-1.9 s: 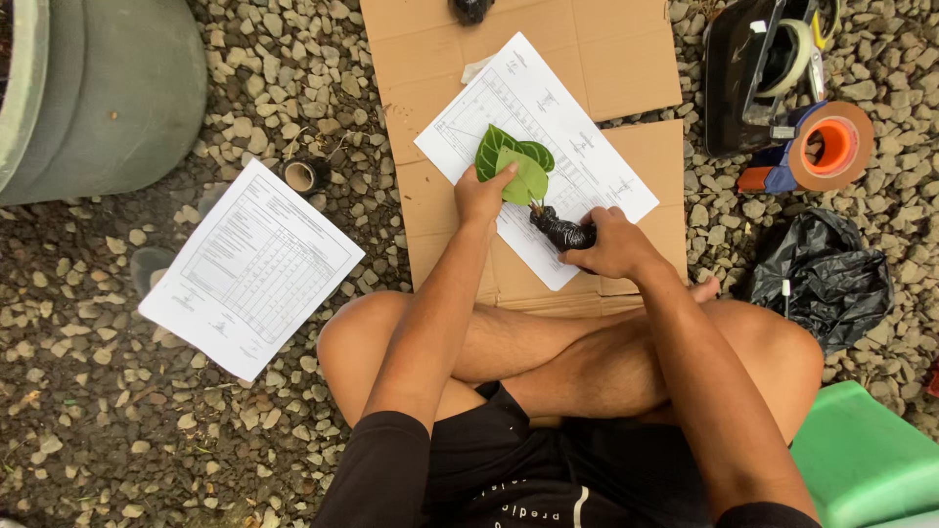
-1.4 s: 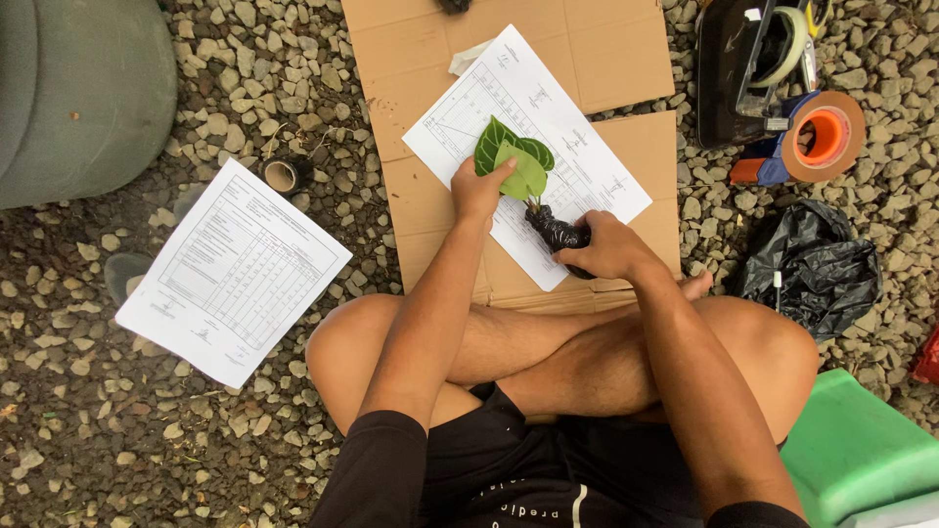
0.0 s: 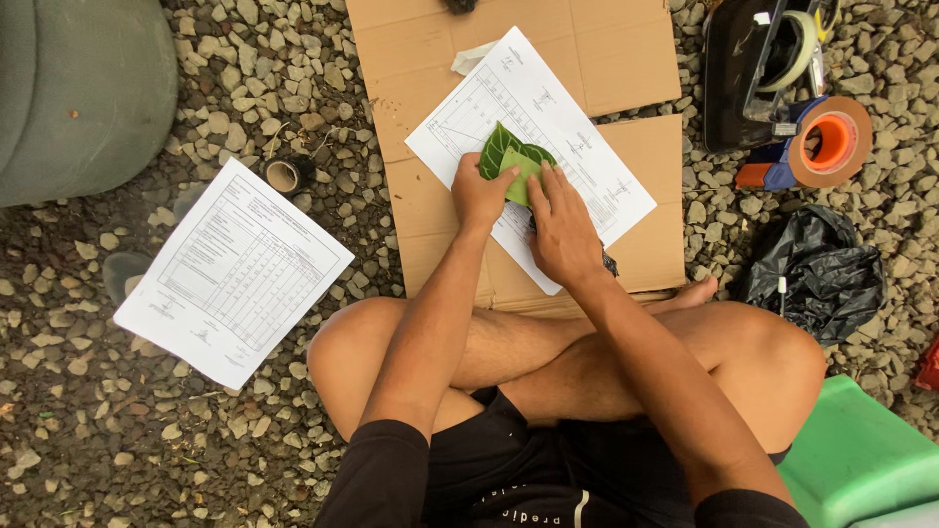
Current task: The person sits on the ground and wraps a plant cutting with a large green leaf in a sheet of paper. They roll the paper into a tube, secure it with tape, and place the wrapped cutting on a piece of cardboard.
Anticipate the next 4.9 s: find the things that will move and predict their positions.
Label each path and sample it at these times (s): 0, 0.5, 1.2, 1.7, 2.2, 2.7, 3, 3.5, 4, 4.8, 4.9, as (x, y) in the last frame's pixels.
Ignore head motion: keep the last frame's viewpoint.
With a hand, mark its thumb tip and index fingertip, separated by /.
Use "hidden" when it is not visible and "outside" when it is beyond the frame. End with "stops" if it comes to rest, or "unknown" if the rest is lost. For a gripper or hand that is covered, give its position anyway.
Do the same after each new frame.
plant cutting with veined leaves and black-wrapped roots: (524, 185) (521, 184) (540, 213) (539, 211) (541, 212) (542, 211) (541, 205) (541, 206) (534, 198) (537, 208) (538, 232)
left hand: (515, 168)/(491, 164) (503, 160)/(489, 157) (514, 173)/(507, 164) (515, 170)/(507, 158) (516, 170)/(508, 155) (520, 173)/(507, 153) (518, 169)/(504, 151) (517, 168)/(505, 152) (506, 165)/(494, 155) (508, 178)/(492, 158) (511, 205)/(489, 177)
right hand: (541, 228)/(534, 175) (530, 239)/(535, 177) (571, 183)/(551, 177) (560, 176)/(587, 153) (530, 166)/(543, 168) (531, 160)/(541, 158) (576, 182)/(600, 169) (575, 185)/(566, 176) (526, 275)/(569, 203) (545, 298)/(558, 254) (539, 327)/(553, 279)

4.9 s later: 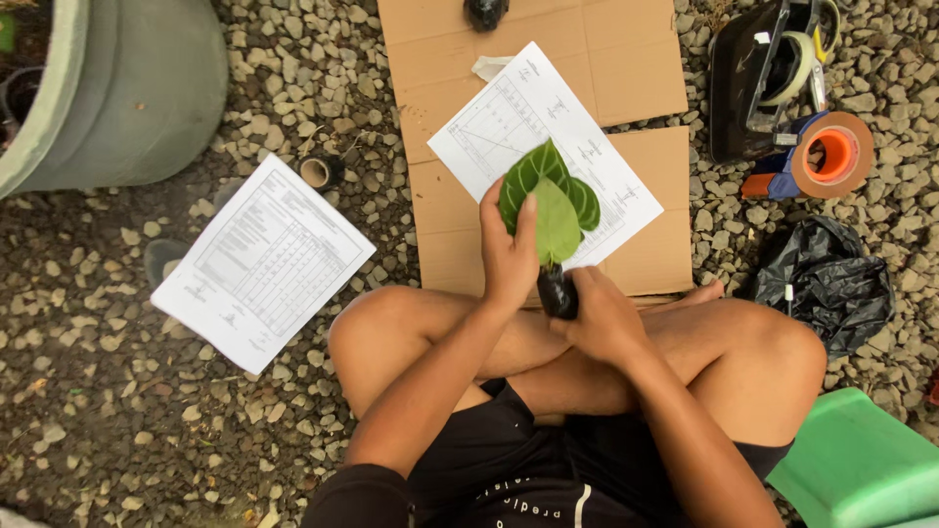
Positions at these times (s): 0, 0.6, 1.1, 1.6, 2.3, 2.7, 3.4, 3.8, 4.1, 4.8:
plant cutting with veined leaves and black-wrapped roots: (555, 230) (520, 361) (512, 376) (514, 385) (515, 393) (525, 405) (532, 407) stops
left hand: (530, 201)/(510, 177) (497, 367)/(478, 331) (491, 385)/(473, 352) (482, 389)/(490, 361) (494, 403)/(494, 365) (498, 420)/(492, 398) (510, 443)/(507, 418) (504, 451)/(509, 434) (512, 464)/(513, 447) (512, 467)/(519, 450)
right hand: (554, 323)/(568, 278) (510, 428)/(524, 378) (542, 447)/(579, 396) (535, 431)/(529, 421) (534, 436)/(527, 429) (524, 440)/(525, 426) (525, 440)/(533, 428) (611, 388)/(616, 355) (569, 401)/(563, 390) (560, 427)/(549, 392)

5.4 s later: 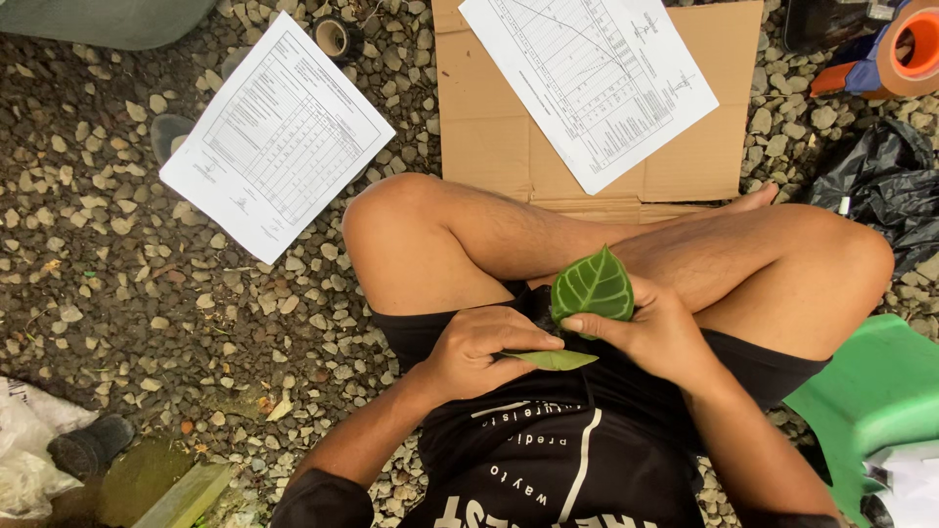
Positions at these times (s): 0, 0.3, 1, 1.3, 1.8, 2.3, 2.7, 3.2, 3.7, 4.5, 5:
plant cutting with veined leaves and black-wrapped roots: (574, 308) (572, 322) (561, 338) (558, 338) (552, 335) (548, 328) (548, 321) (536, 304) (595, 131) (574, 87) (566, 102)
left hand: (540, 364)/(554, 343) (545, 366)/(556, 343) (549, 369)/(555, 345) (553, 371)/(556, 346) (552, 361)/(555, 302) (545, 344)/(548, 317) (535, 325)/(532, 303) (524, 305)/(520, 287) (614, 97)/(611, 72) (592, 45)/(590, 37) (549, 73)/(541, 71)
right hand: (573, 322)/(568, 303) (571, 338)/(569, 320) (571, 374)/(557, 318) (576, 369)/(553, 322) (568, 356)/(554, 333) (563, 344)/(555, 317) (559, 375)/(586, 264) (527, 348)/(543, 284) (529, 236)/(567, 202) (530, 149)/(557, 155) (595, 175)/(624, 145)

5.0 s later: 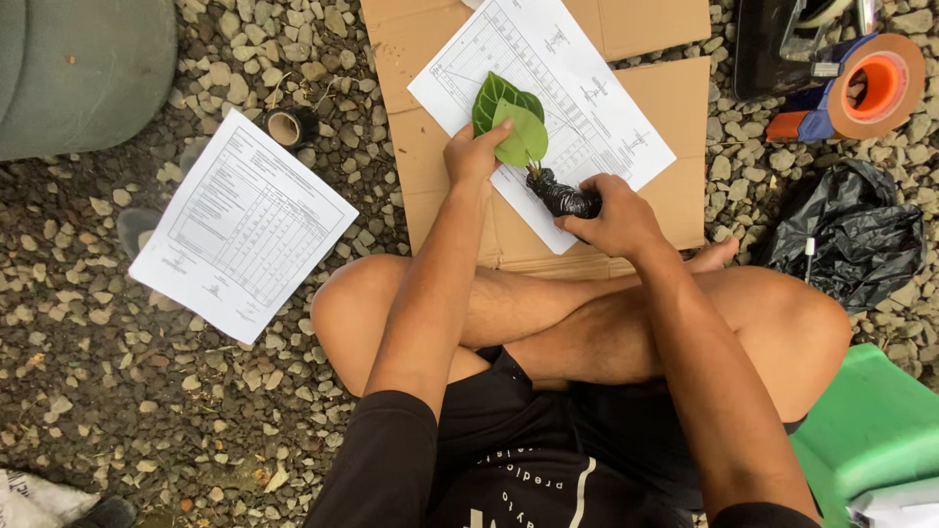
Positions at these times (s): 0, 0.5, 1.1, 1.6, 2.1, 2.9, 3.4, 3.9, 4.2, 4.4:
left hand: (508, 122)/(501, 117) (515, 129)/(500, 122) (519, 132)/(491, 126) (522, 133)/(492, 128) (522, 134)/(491, 129) (519, 131)/(489, 125) stops
right hand: (562, 224)/(590, 188) (567, 230)/(594, 200) (558, 238)/(603, 178) (570, 220)/(581, 180) (582, 215)/(580, 200) (547, 191)/(538, 141) (550, 191)/(540, 140) (568, 196)/(560, 143) (559, 195)/(543, 141) (561, 194)/(546, 143)

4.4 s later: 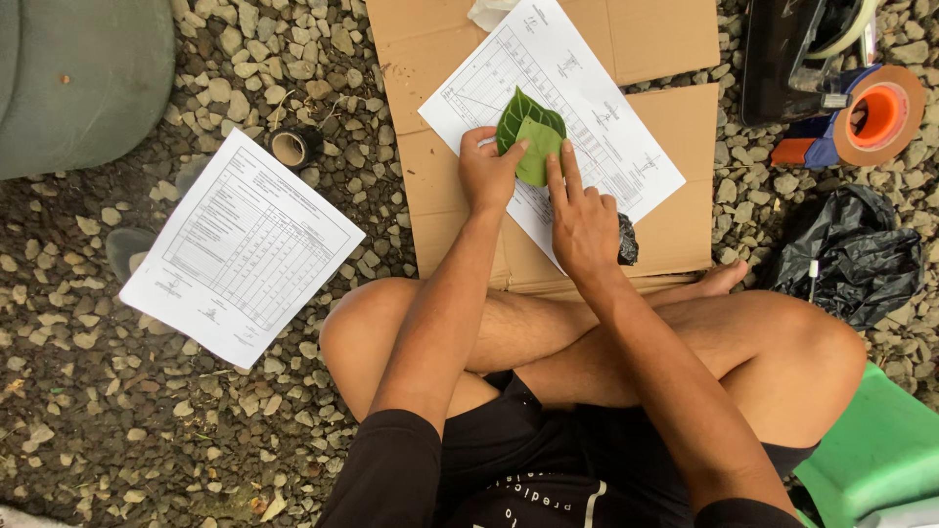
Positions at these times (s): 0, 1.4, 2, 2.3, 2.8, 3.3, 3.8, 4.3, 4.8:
left hand: (524, 144)/(494, 133) (505, 181)/(501, 196) (493, 179)/(504, 163) (503, 189)/(502, 183) (498, 187)/(510, 181) (497, 178)/(511, 172) (503, 196)/(514, 165) (536, 173)/(527, 167) (536, 159)/(510, 159)
right hand: (572, 208)/(558, 157) (570, 211)/(550, 159) (573, 212)/(548, 157) (574, 214)/(549, 156) (571, 220)/(551, 161) (578, 251)/(584, 240) (609, 229)/(612, 227) (617, 202)/(629, 203) (616, 219)/(613, 192)

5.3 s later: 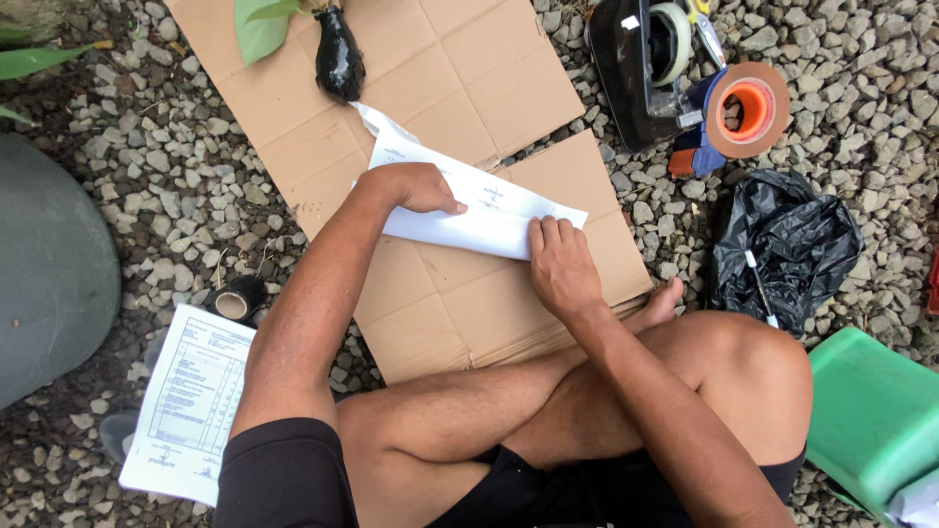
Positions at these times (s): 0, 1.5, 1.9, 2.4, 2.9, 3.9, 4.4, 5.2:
white printed paper sheet with a graph: (472, 202) (460, 211) (460, 216) (442, 206) (428, 206) (336, 462) (551, 458) outside
left hand: (461, 213)/(446, 209) (450, 254)/(492, 202) (425, 242)/(462, 193) (433, 272)/(386, 232) (527, 242)/(521, 225) (572, 481)/(530, 395) (551, 421)/(536, 404) (554, 442)/(537, 420)
right hand: (540, 252)/(538, 217) (520, 264)/(543, 210) (540, 266)/(547, 221) (535, 256)/(543, 210) (520, 255)/(527, 224) (543, 483)/(560, 444) (608, 442)/(583, 434) outside

